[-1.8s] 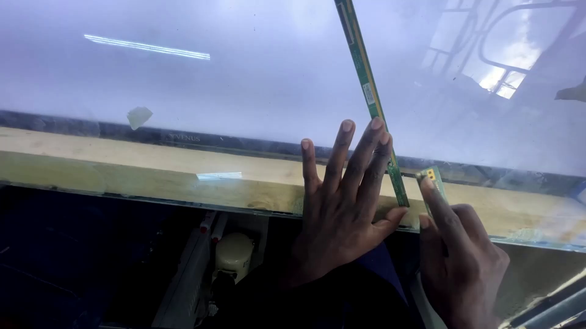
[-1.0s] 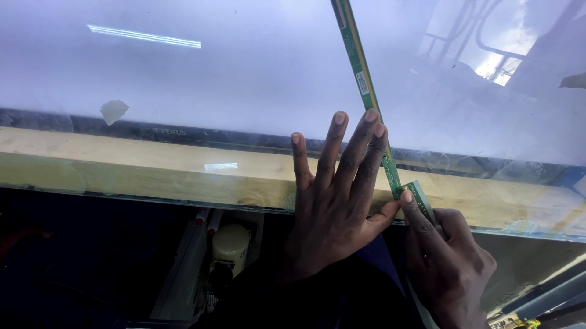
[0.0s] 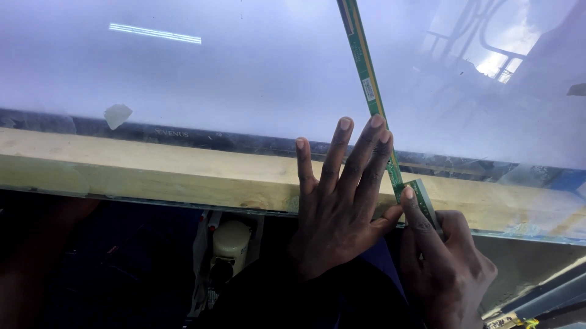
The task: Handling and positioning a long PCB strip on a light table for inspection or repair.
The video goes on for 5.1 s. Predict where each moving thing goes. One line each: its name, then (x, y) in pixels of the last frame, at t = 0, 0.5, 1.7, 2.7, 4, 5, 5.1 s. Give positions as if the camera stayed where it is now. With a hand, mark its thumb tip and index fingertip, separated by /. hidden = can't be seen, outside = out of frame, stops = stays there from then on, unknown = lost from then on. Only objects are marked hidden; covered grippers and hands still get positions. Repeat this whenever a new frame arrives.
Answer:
wider green PCB strip with gold pads and grey edge: (425, 203) (423, 196) (422, 185) (428, 197) (428, 206) (422, 203) (422, 204)
right hand: (424, 214)/(409, 190) (420, 206)/(407, 185) (421, 202)/(403, 174) (431, 209)/(412, 184) (421, 208)/(415, 199) (418, 207)/(405, 196) (418, 210)/(407, 197)

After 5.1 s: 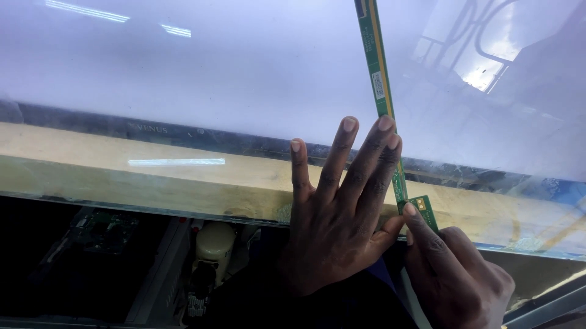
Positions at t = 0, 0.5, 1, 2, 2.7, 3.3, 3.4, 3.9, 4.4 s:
wider green PCB strip with gold pads and grey edge: (427, 216) (429, 218) (428, 215) (429, 205) (429, 206) (429, 215) (426, 206) (428, 204) (426, 197)
right hand: (421, 221)/(411, 208) (423, 224)/(413, 208) (427, 223)/(411, 207) (427, 218)/(412, 198) (427, 215)/(414, 198) (422, 221)/(412, 204) (426, 214)/(409, 195) (424, 212)/(411, 193) (418, 206)/(409, 189)

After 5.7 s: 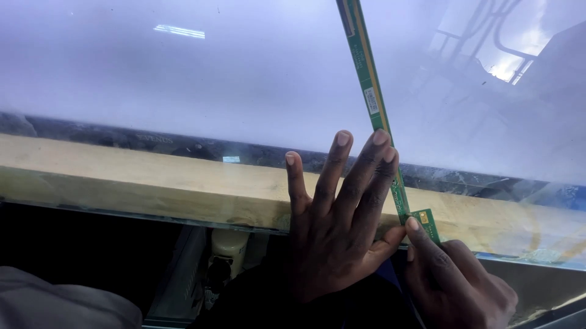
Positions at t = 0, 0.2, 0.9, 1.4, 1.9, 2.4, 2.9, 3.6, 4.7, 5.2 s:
long narrow green PCB strip with white barcode label: (375, 101) (375, 102) (373, 100) (373, 99) (375, 100) (376, 100) (378, 101) (377, 102) (375, 100) (383, 110)
wider green PCB strip with gold pads and grey edge: (430, 228) (430, 228) (428, 225) (428, 225) (431, 226) (437, 248) (426, 238) (430, 229) (526, 280) outside
left hand: (422, 218)/(394, 153) (421, 223)/(396, 155) (418, 220)/(393, 153) (419, 220)/(393, 151) (425, 219)/(397, 150) (420, 225)/(399, 153) (425, 222)/(398, 153) (423, 222)/(398, 153) (418, 241)/(399, 163) outside/(432, 324)
right hand: (421, 230)/(412, 220) (427, 225)/(411, 220) (433, 229)/(409, 216) (429, 228)/(411, 214) (418, 232)/(414, 219) (440, 260)/(437, 231) (426, 243)/(445, 226) (429, 229)/(416, 222) outside unknown

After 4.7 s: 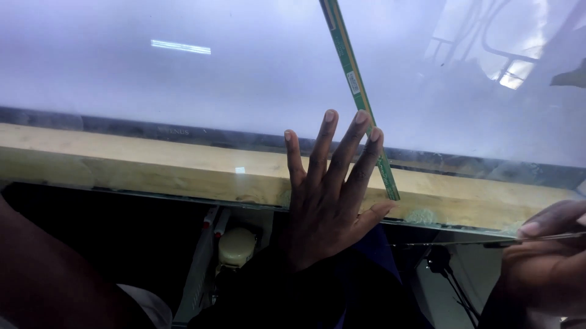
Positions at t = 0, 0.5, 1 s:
wider green PCB strip with gold pads and grey edge: (499, 241) (527, 256) (456, 262)
left hand: (402, 209)/(379, 136) (416, 285)/(410, 269) (365, 276)/(337, 291)

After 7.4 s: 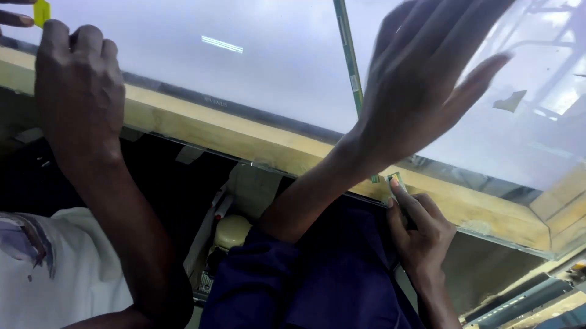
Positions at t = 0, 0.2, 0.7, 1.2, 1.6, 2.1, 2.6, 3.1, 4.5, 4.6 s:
wider green PCB strip with gold pads and grey edge: (401, 187) (402, 179) (392, 177) (386, 175) (384, 174) (385, 173) (384, 170) (383, 174) (386, 185) (386, 183)
left hand: (508, 49)/outside (369, 149)/(379, 117) (377, 160)/(369, 120) (370, 158)/(366, 121) (369, 159)/(366, 122) (370, 162)/(367, 125) (367, 162)/(366, 125) (369, 165)/(364, 125) (371, 174)/(366, 126) (372, 174)/(366, 126)
right hand: (394, 198)/(396, 182) (398, 190)/(392, 175) (390, 183)/(381, 171) (384, 183)/(375, 168) (383, 180)/(373, 166) (382, 182)/(373, 166) (383, 181)/(373, 163) (381, 182)/(372, 166) (385, 194)/(376, 178) (386, 192)/(376, 175)

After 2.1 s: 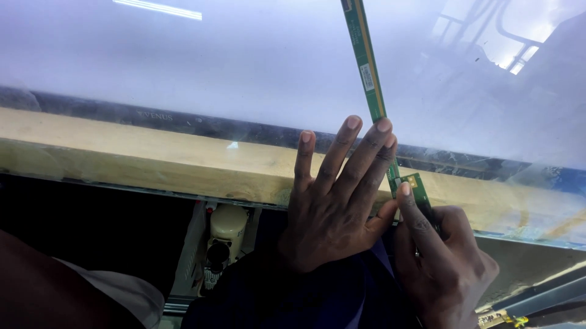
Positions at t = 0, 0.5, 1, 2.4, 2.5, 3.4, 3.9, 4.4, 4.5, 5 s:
wider green PCB strip with gold pads and grey edge: (421, 196) (419, 192) (419, 198) (422, 209) (421, 205) (423, 207) (424, 209) (422, 205) (421, 195) (420, 184)
right hand: (417, 206)/(405, 189) (418, 204)/(404, 185) (415, 206)/(403, 188) (419, 218)/(408, 203) (420, 215)/(407, 198) (419, 217)/(408, 199) (426, 224)/(409, 201) (418, 214)/(408, 196) (420, 208)/(404, 189) (420, 196)/(402, 178)

